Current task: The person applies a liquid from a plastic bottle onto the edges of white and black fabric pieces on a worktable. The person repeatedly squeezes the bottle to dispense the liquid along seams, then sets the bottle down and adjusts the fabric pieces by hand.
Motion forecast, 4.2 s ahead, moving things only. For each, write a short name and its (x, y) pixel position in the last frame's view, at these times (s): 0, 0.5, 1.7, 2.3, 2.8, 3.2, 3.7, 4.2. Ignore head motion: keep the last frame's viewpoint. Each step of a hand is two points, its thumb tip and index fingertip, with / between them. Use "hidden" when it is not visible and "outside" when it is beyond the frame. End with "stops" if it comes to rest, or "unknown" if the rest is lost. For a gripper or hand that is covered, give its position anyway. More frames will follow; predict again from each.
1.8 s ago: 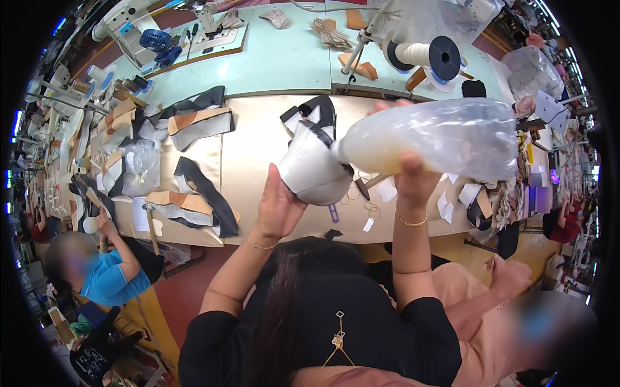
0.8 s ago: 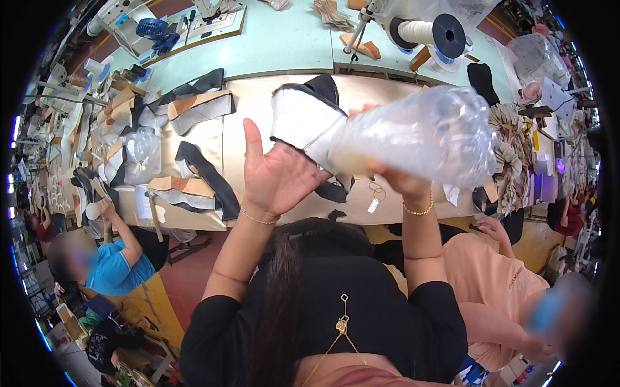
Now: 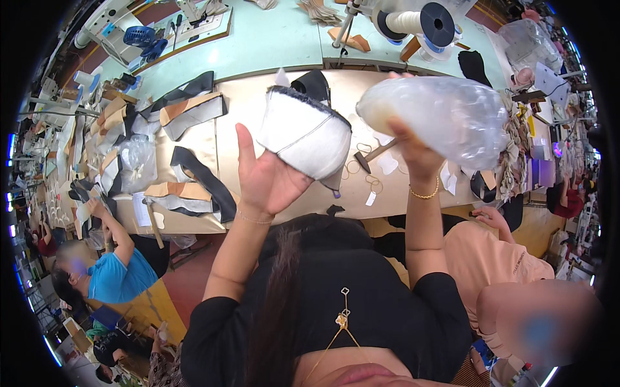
clear plastic glue bottle: (434, 118) (447, 113) (469, 119) (408, 148) (438, 125) (408, 177) (414, 175) (424, 141)
white and black fabric piece: (305, 135) (309, 143) (290, 154) (286, 149) (296, 147) (299, 134) (301, 139) (307, 143)
left hand: (234, 128)/(307, 110) (235, 129)/(306, 115) (202, 126)/(273, 97) (261, 178)/(289, 136) (317, 208)/(305, 134) (329, 203)/(318, 120) (221, 120)/(328, 107) (238, 125)/(323, 116)
right hand: (373, 134)/(402, 87) (419, 114)/(442, 79) (453, 117)/(472, 85) (369, 156)/(382, 78) (410, 141)/(417, 74) (340, 202)/(340, 102) (371, 150)/(378, 73) (389, 121)/(398, 67)

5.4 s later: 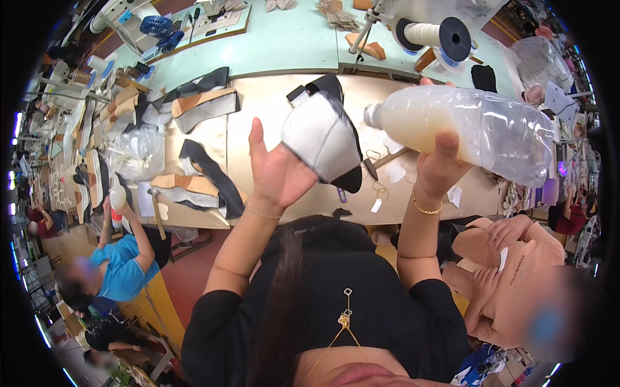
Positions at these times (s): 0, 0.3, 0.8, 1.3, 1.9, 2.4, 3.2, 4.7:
clear plastic glue bottle: (462, 129) (405, 140) (412, 141) (415, 144) (418, 183) (453, 140) (449, 121) (465, 131)
white and black fabric piece: (323, 135) (311, 124) (307, 120) (311, 118) (315, 121) (326, 131) stops
left hand: (248, 120)/(324, 109) (246, 117)/(331, 110) (229, 117)/(320, 101) (242, 116)/(337, 110) (253, 118)/(319, 102) (257, 132)/(326, 120) (266, 132)/(326, 122) (246, 121)/(318, 108)
right hand: (426, 127)/(448, 87) (352, 155)/(384, 100) (358, 152)/(379, 103) (354, 162)/(367, 98) (366, 164)/(385, 98) (390, 136)/(410, 84) (409, 136)/(429, 74) (418, 127)/(437, 95)

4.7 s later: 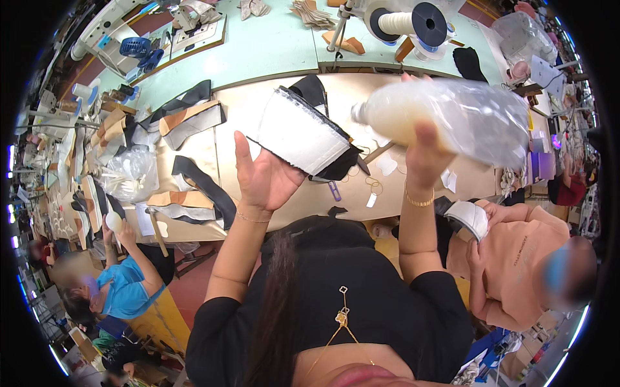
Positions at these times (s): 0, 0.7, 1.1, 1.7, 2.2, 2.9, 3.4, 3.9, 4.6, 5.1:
clear plastic glue bottle: (446, 116) (421, 129) (394, 149) (484, 233) (500, 227) (552, 201) (488, 154) (474, 118) (391, 136) (411, 143)
white and black fabric piece: (302, 133) (318, 136) (302, 119) (399, 140) (479, 171) (517, 194) (496, 175) (481, 168) stops
white and black fabric piece with tan lining: (419, 109) (419, 109) (419, 109) (419, 109) (419, 109) (419, 109) (422, 107) (437, 77) (328, 117) (331, 138)
left hand: (226, 134)/(297, 112) (249, 129)/(337, 120) (248, 123)/(330, 116) (382, 69)/(428, 120) (494, 122)/(495, 153) (406, 144)/(404, 159) (403, 127)/(400, 133) (424, 54)/(426, 58) (304, 117)/(317, 118) (278, 104)/(323, 113)
right hand: (396, 118)/(413, 84) (366, 145)/(387, 97) (362, 177)/(381, 148) (491, 243)/(475, 213) (507, 245)/(489, 200) (559, 203)/(554, 194) (495, 152)/(486, 145) (481, 130)/(463, 96) (405, 143)/(370, 128) (426, 139)/(391, 120)

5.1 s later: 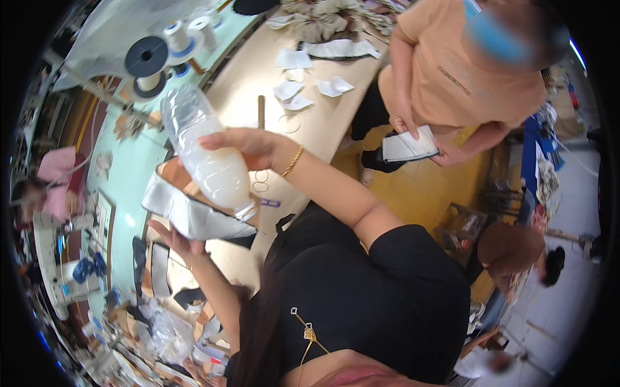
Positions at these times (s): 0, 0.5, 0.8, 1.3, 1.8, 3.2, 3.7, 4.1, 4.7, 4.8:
clear plastic glue bottle: (208, 150) (333, 139) (191, 126) (167, 179) (165, 191) (207, 199) (170, 194) (162, 159) (154, 182) (152, 186)
white and black fabric piece with tan lining: (189, 205) (210, 220) (205, 215) (174, 254) (153, 254) (182, 251) (180, 239) (176, 235) (168, 231) (169, 229)
left hand: (150, 226)/(172, 197) (166, 229)/(179, 211) (159, 233)/(176, 203) (155, 246)/(174, 203) (152, 247)/(169, 208) (149, 244)/(171, 202) (147, 245)/(171, 200) (145, 246)/(167, 200) stops
right hand: (201, 140)/(185, 155) (329, 148)/(341, 135) (185, 182)/(183, 152) (173, 221)/(162, 188) (180, 233)/(159, 201) (190, 219)/(161, 199) (178, 234)/(143, 193) (158, 199)/(140, 156) (166, 216)/(152, 188) (164, 220)/(151, 193)

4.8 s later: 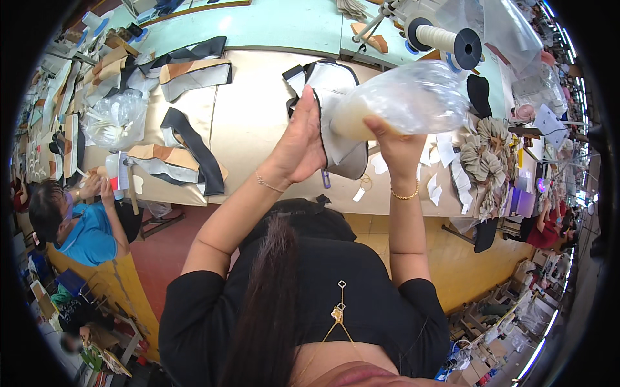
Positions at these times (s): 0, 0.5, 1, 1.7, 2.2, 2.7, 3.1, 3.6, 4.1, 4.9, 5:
clear plastic glue bottle: (402, 102) (396, 97) (418, 130) (430, 140) (389, 125) (338, 122) (343, 122) (404, 103) (430, 151) (453, 102) (474, 111)
white and black fabric piece with tan lining: (337, 116) (332, 106) (333, 104) (252, 86) (261, 68) stops
white and black fabric piece: (294, 85) (294, 85) (294, 85) (294, 85) (313, 107) (292, 114) (261, 165) (279, 133) (312, 125) (319, 128) (315, 123)
left hand: (302, 85)/(347, 95) (285, 83)/(345, 93) (283, 79)/(340, 84) (209, 49)/(249, 49) (325, 109)/(313, 120) (281, 125)/(285, 118) (229, 151)/(248, 145) (261, 116)/(283, 108) (299, 113)/(308, 94) (328, 145)/(328, 125) (325, 143)/(327, 122)
right hand: (363, 117)/(384, 94) (372, 107)/(382, 86) (368, 133)/(404, 102) (394, 135)/(425, 101) (392, 123)/(384, 116) (347, 109)/(328, 113) (349, 111)/(338, 114) (421, 105)/(400, 92) (398, 154)/(427, 84) (434, 108)/(471, 79) (462, 114)/(472, 83)

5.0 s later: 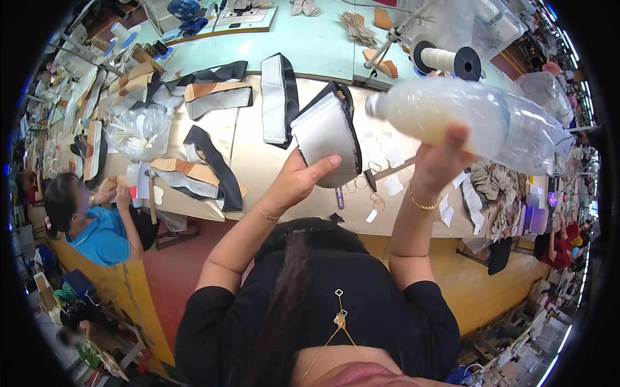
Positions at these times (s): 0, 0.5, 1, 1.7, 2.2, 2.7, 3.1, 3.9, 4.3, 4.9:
clear plastic glue bottle: (467, 121) (422, 113) (421, 111) (441, 126) (466, 138) (413, 124) (395, 117) (401, 146) (435, 150) (445, 133)
white and black fabric piece: (327, 138) (337, 150) (345, 153) (342, 133) (322, 138) (320, 139) (315, 125) (311, 113) (321, 113) (331, 125)
left hand: (337, 159)/(339, 141) (286, 116)/(344, 121) (265, 103)/(353, 112) (256, 105)/(344, 102) (251, 112)/(315, 101) (255, 121)/(315, 115) (255, 110)/(326, 105) (251, 100)/(322, 90) (263, 102)/(322, 95) (270, 115)/(325, 115)
right hand: (454, 123)/(466, 97) (393, 120)/(410, 99) (365, 130)/(391, 94) (402, 127)/(426, 98) (446, 133)/(476, 106) (371, 124)/(396, 93) (354, 129)/(379, 101) (355, 153)/(372, 111) (394, 154)/(411, 101) (409, 135)/(430, 102)

